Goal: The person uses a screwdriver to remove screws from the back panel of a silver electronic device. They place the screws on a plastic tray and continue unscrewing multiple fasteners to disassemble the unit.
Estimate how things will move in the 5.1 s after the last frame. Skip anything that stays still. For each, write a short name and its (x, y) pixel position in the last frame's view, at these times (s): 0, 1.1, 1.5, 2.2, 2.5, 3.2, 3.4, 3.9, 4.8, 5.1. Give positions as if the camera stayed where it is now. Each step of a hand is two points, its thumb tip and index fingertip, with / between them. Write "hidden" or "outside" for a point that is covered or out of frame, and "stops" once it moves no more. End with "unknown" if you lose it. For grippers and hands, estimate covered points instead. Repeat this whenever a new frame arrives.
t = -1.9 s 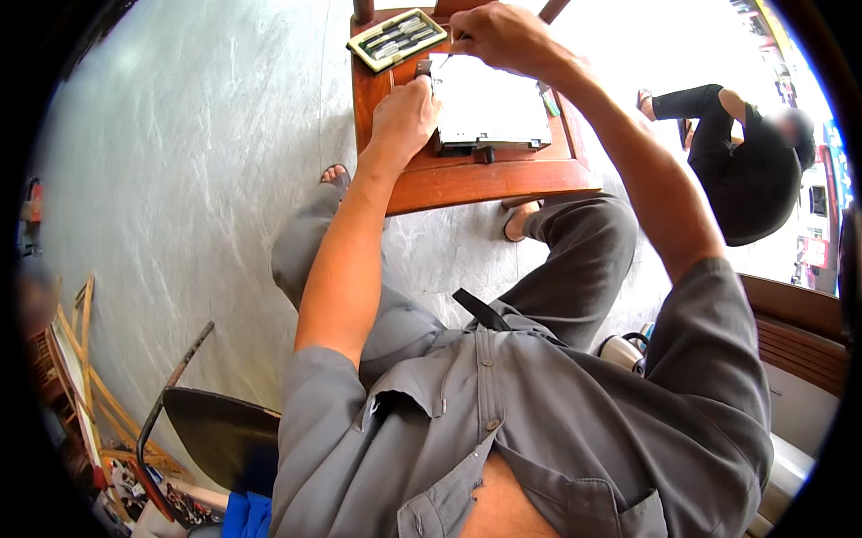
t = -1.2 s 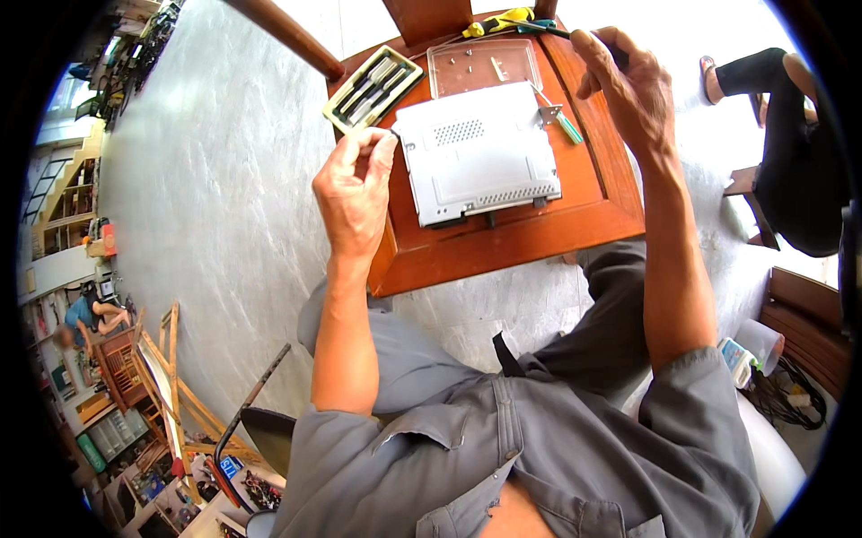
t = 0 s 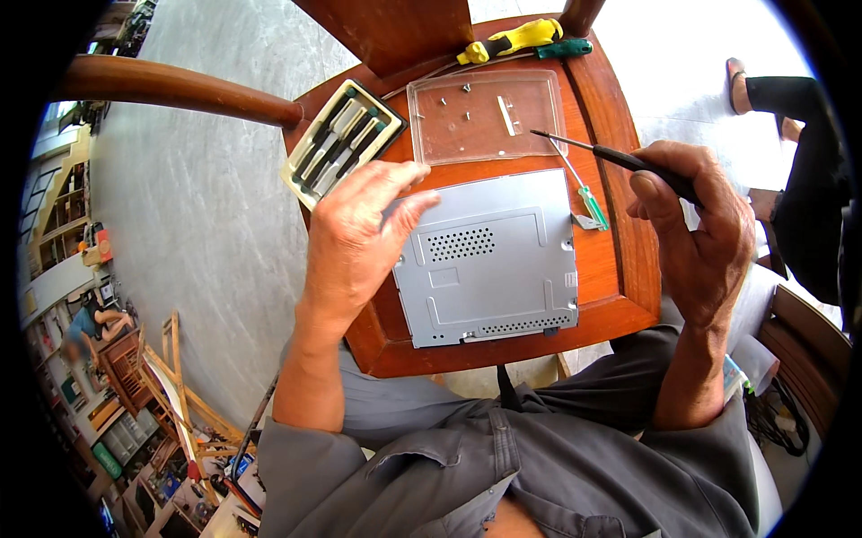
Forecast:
black precision screwdriver: (617, 157) (594, 156) (586, 163) (576, 168) (575, 162) (586, 143) (599, 138) (678, 174) (604, 277) (597, 264)
left hand: (430, 199)/(422, 170) (423, 109)/(410, 105) (422, 115)/(412, 105) (410, 105)/(403, 105) (414, 95)/(407, 93) (434, 80)/(426, 72) (455, 90)/(470, 56) (491, 286)/(495, 255) (474, 238)/(505, 238) (460, 225)/(493, 228)
right hand: (628, 178)/(644, 155) (603, 177)/(615, 159) (598, 182)/(613, 170) (589, 183)/(603, 173) (590, 176)/(602, 168) (598, 163)/(609, 146) (615, 162)/(616, 141) (670, 182)/(666, 170) (618, 310)/(619, 263) (609, 291)/(613, 257)

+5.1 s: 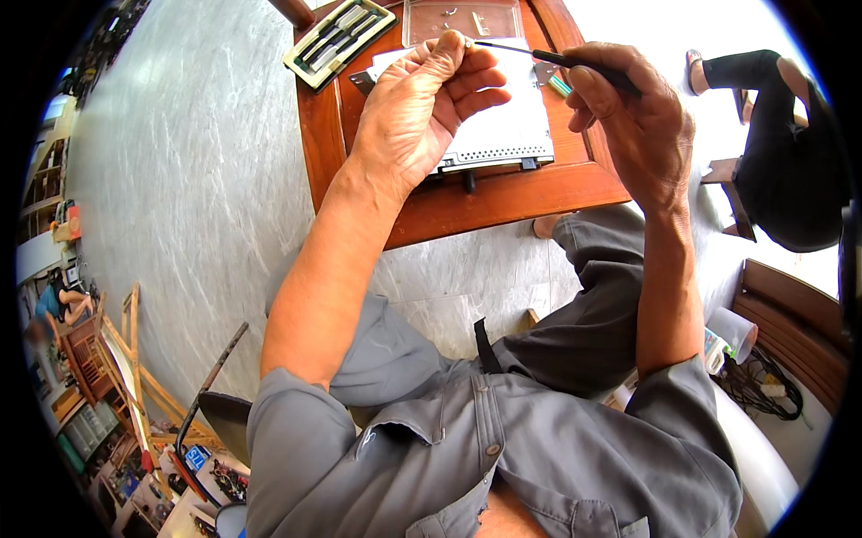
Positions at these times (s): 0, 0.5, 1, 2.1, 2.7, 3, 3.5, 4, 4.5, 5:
black precision screwdriver: (555, 58) (550, 58) (547, 60) (572, 57) (574, 64) hidden hidden hidden hidden hidden
left hand: (445, 37)/(470, 46) (445, 39)/(469, 47) (451, 42)/(473, 51) (500, 59)/(501, 60) (529, 76)/(529, 62) (540, 83)/(542, 75) (529, 70)/(536, 64) (526, 73)/(538, 62) stops
right hand: (570, 74)/(568, 57) (565, 75)/(562, 59) (562, 77)/(560, 61) (589, 62)/(588, 47) (595, 47)/(596, 51) (566, 28)/(581, 33) (549, 17)/(560, 30) (539, 13)/(552, 25) (542, 10)/(554, 24) (537, 10)/(543, 18)

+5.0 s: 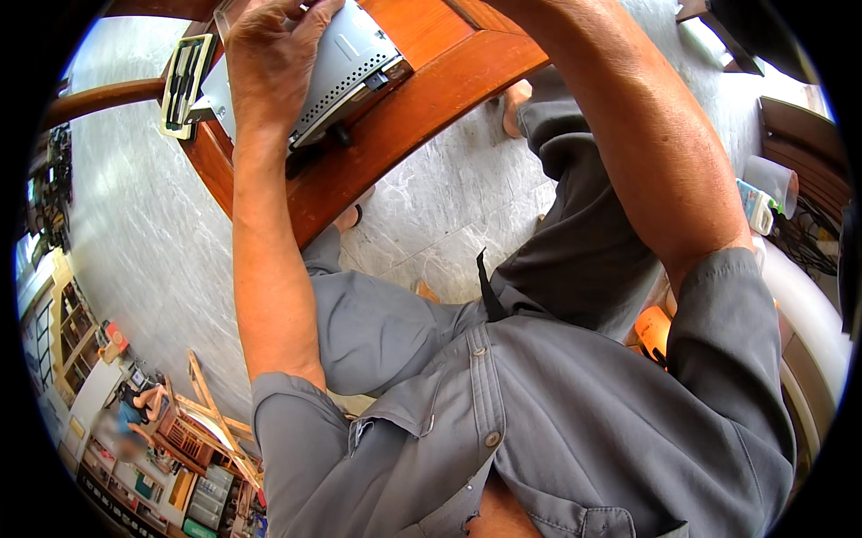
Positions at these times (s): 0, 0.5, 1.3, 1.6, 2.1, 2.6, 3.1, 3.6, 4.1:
left hand: (337, 0)/outside outside outside outside outside outside outside outside outside

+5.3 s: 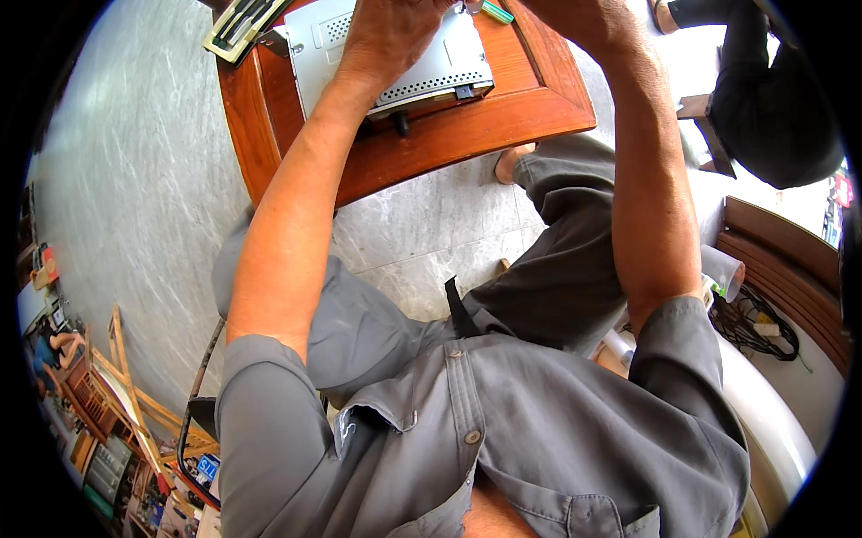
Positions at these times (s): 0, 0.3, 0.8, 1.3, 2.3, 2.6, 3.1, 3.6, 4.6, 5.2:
left hand: outside outside (456, 5)/outside (452, 65)/(444, 38) (454, 75)/(450, 36) (468, 93)/(468, 53) (494, 116)/(498, 86) (498, 119)/(504, 91) (485, 141)/(504, 92) (526, 173)/(530, 147)

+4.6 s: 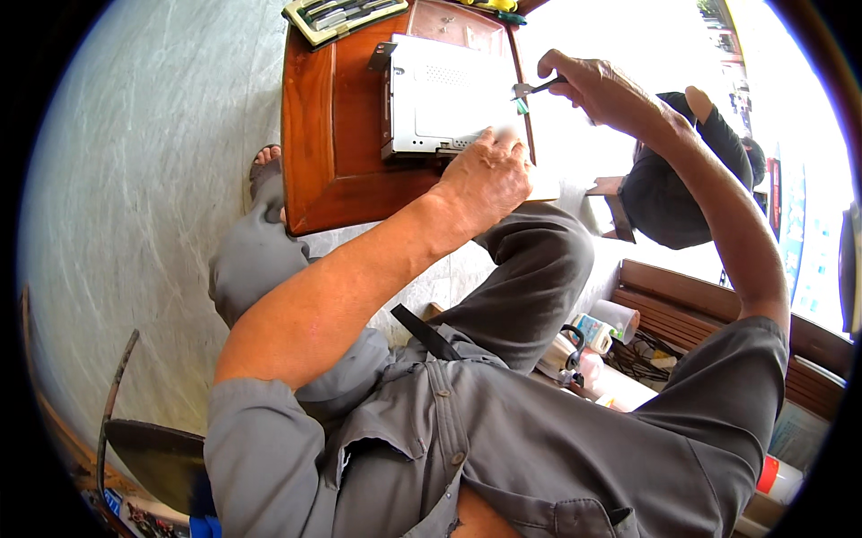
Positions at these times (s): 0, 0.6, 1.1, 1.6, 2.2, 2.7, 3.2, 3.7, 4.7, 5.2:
black precision screwdriver: (545, 86) (539, 94) (544, 95) (544, 93) (542, 98) (549, 102) stops
left hand: (485, 194)/(512, 162) (515, 224)/(520, 205) (517, 221)/(517, 217) (521, 208)/(523, 206) (535, 201)/(536, 196) (527, 175)/(530, 147) (521, 174)/(530, 144) (527, 171)/(535, 140) (524, 171)/(526, 153) (527, 167)/(532, 138)
right hand: (552, 87)/(546, 74) (547, 91)/(560, 97) (556, 98)/(554, 89) (557, 93)/(552, 82) (552, 102)/(551, 92) (558, 102)/(559, 94) (562, 103)/(564, 96) (558, 103)/(561, 97) (564, 106)/(578, 104) (564, 106)/(573, 99)

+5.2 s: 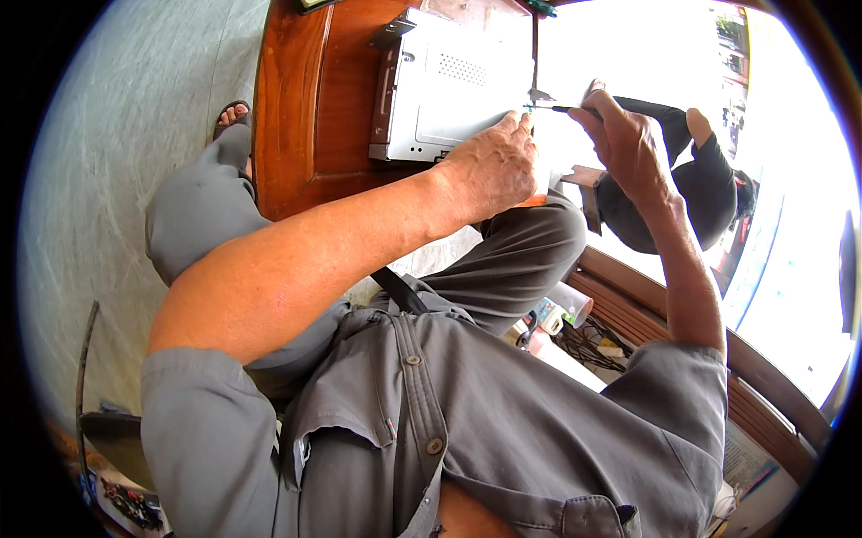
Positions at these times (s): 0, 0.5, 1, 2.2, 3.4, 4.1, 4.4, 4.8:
black precision screwdriver: (564, 109) (540, 126) (572, 107) (568, 111) (565, 106) stops
left hand: (519, 170)/(531, 140) (514, 166)/(522, 151) (519, 166)/(535, 137) (518, 165)/(527, 143) (518, 159)/(525, 139) (516, 160)/(516, 144) (511, 166)/(513, 150) (512, 163)/(512, 151)
right hand: (575, 117)/(587, 112) (555, 128)/(573, 131) (582, 116)/(588, 108) (579, 120)/(579, 110) (568, 112)/(579, 104) (578, 113)/(586, 112) (569, 111)/(575, 102) (568, 111)/(581, 111)

